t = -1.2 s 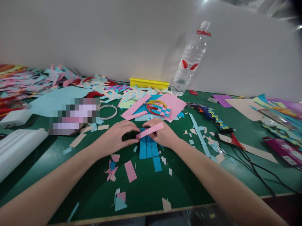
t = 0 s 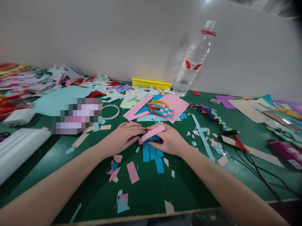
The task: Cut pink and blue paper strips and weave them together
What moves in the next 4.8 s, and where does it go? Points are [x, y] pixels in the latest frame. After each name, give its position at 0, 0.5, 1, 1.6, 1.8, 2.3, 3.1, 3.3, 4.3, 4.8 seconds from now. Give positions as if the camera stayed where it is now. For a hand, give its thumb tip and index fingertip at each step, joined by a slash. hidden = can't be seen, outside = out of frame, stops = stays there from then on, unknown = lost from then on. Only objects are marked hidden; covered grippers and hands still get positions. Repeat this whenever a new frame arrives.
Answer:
left hand: [139, 138]/[147, 134] [138, 138]/[145, 135] [138, 140]/[146, 136] [136, 138]/[144, 135] [136, 138]/[143, 135] [136, 139]/[145, 136] [135, 138]/[144, 134] [135, 135]/[143, 129] [135, 135]/[144, 133] [136, 134]/[142, 135]
right hand: [150, 144]/[146, 135] [150, 145]/[148, 137] [149, 145]/[149, 140] [148, 146]/[148, 141] [149, 145]/[149, 142] [149, 144]/[145, 138] [148, 147]/[145, 137] [147, 148]/[142, 139] [148, 149]/[145, 138] [148, 148]/[145, 140]

